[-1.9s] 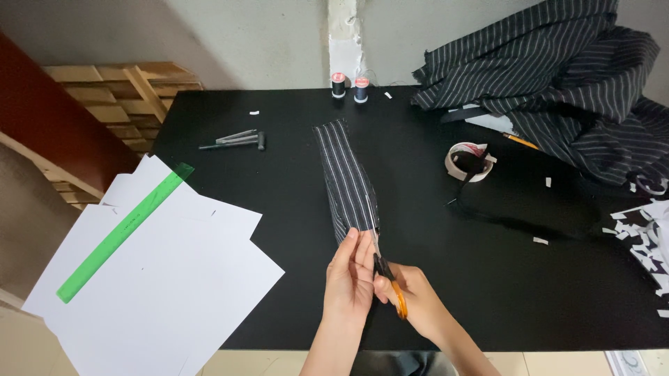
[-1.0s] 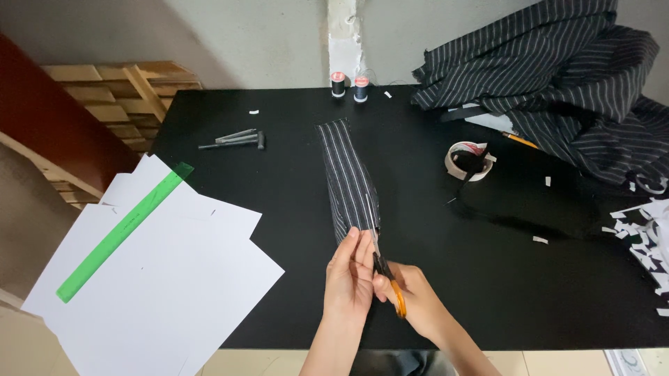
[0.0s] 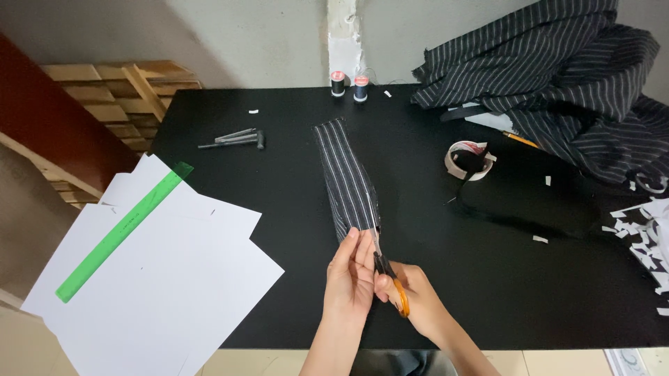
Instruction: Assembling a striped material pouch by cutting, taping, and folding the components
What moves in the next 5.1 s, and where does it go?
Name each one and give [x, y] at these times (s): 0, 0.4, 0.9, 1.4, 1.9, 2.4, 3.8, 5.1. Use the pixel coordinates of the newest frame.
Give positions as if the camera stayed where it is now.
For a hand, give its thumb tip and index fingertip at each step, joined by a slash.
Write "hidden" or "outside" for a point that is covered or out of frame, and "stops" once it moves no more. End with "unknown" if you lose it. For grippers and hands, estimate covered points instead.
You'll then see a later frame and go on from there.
black pinstriped fabric pouch: [347, 180] [347, 180] [347, 179] [347, 179] [348, 180] [335, 171] [353, 169] [356, 176]
scissors with black and orange handles: [379, 257] [380, 257] [379, 257] [379, 257] [380, 257] [461, 276] [458, 283] [458, 283]
long black zipper strip: [502, 219] [502, 219] [502, 219] [502, 219] [502, 219] [502, 219] [360, 65] [373, 216]
left hand: [353, 234]/[356, 234] [354, 234]/[356, 233] [353, 232]/[356, 233] [353, 232]/[357, 233] [354, 232]/[356, 232] [326, 225]/[330, 218] [347, 215]/[351, 219] [362, 220]/[363, 221]
right hand: [385, 278]/[385, 298] [384, 277]/[387, 298] [381, 274]/[388, 298] [381, 276]/[388, 299] [380, 276]/[387, 299] [478, 305]/[486, 273] [378, 123]/[410, 152] [390, 235]/[385, 224]

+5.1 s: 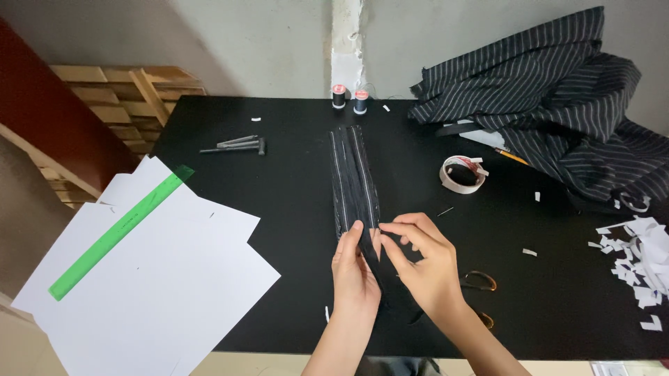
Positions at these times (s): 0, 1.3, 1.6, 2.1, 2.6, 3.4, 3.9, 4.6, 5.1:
long black zipper strip: [369, 221] [365, 218] [366, 218] [366, 219] [368, 220] [368, 219] [367, 219] [610, 186] [544, 217]
left hand: [358, 225]/[359, 227] [353, 230]/[357, 233] [358, 228]/[364, 234] [359, 228]/[363, 230] [360, 229]/[364, 230] [358, 232]/[362, 232] [355, 234]/[361, 233] [351, 231]/[351, 235] [336, 226]/[351, 218]
right hand: [385, 240]/[381, 229] [368, 233]/[377, 240] [371, 234]/[375, 240] [374, 236]/[376, 242] [375, 236]/[379, 245] [376, 236]/[379, 242] [374, 237]/[377, 244] [666, 168]/[635, 175] [516, 252]/[510, 245]

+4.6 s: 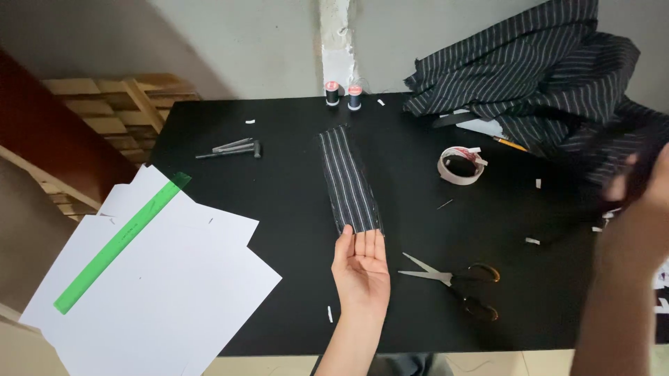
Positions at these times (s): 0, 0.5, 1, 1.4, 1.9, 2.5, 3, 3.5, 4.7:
black pinstriped fabric pouch: [348, 183] [349, 181] [358, 183] [368, 180] [368, 188] [365, 189] stops
scissors with black and orange handles: [445, 278] [445, 278] [474, 281] [445, 316] [404, 263] [402, 261] stops
long black zipper strip: [606, 172] [537, 211] stops
left hand: [348, 230]/[349, 234] [332, 226]/[347, 217] [349, 232]/[358, 229] [354, 231]/[357, 236] [365, 237]/[368, 238] [364, 238]/[377, 237] [364, 237]/[373, 243] stops
right hand: [667, 149]/[635, 158] [518, 242]/[512, 235] [493, 318]/[495, 300] [461, 342]/[453, 346] [403, 277]/[400, 315] [385, 278]/[403, 306] [387, 280]/[407, 304] [389, 285]/[402, 301] [394, 280]/[409, 304]

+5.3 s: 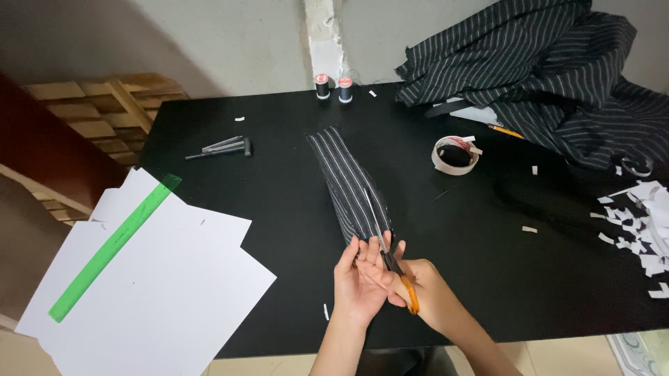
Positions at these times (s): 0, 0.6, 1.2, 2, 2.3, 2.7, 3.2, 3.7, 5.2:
black pinstriped fabric pouch: [350, 188] [351, 187] [350, 187] [346, 182] [357, 182] [329, 178] [366, 187] [385, 192] [385, 202]
scissors with black and orange handles: [386, 253] [384, 253] [385, 253] [423, 286] [473, 275] [471, 277] [476, 242] [429, 234] [437, 321]
left hand: [358, 237]/[363, 245] [358, 238]/[364, 244] [357, 237]/[364, 245] [336, 236]/[339, 250] [333, 234]/[336, 247] [338, 232]/[347, 241] [395, 258]/[384, 244] [405, 271]/[407, 263] [399, 258]/[383, 220]
right hand: [381, 274]/[403, 297] [379, 278]/[397, 293] [379, 276]/[398, 299] [462, 308]/[444, 348] [505, 291]/[476, 295] [507, 303]/[505, 326] [446, 266]/[436, 259] [415, 243]/[451, 265] [440, 368]/outside

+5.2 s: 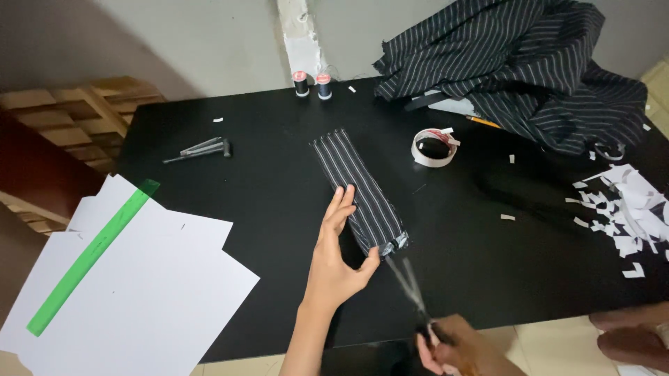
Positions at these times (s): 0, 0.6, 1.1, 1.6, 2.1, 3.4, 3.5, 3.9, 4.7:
scissors with black and orange handles: [420, 308] [398, 275] [398, 271] [397, 270] [398, 269] [394, 264] [393, 263] [393, 270] [394, 256]
right hand: [425, 353]/[431, 362] [391, 291]/[409, 323] [390, 285]/[410, 313] [386, 290]/[411, 305] [388, 295]/[424, 298] [389, 284]/[403, 314] [391, 279]/[405, 312] [398, 290]/[402, 322] [383, 273]/[406, 304]

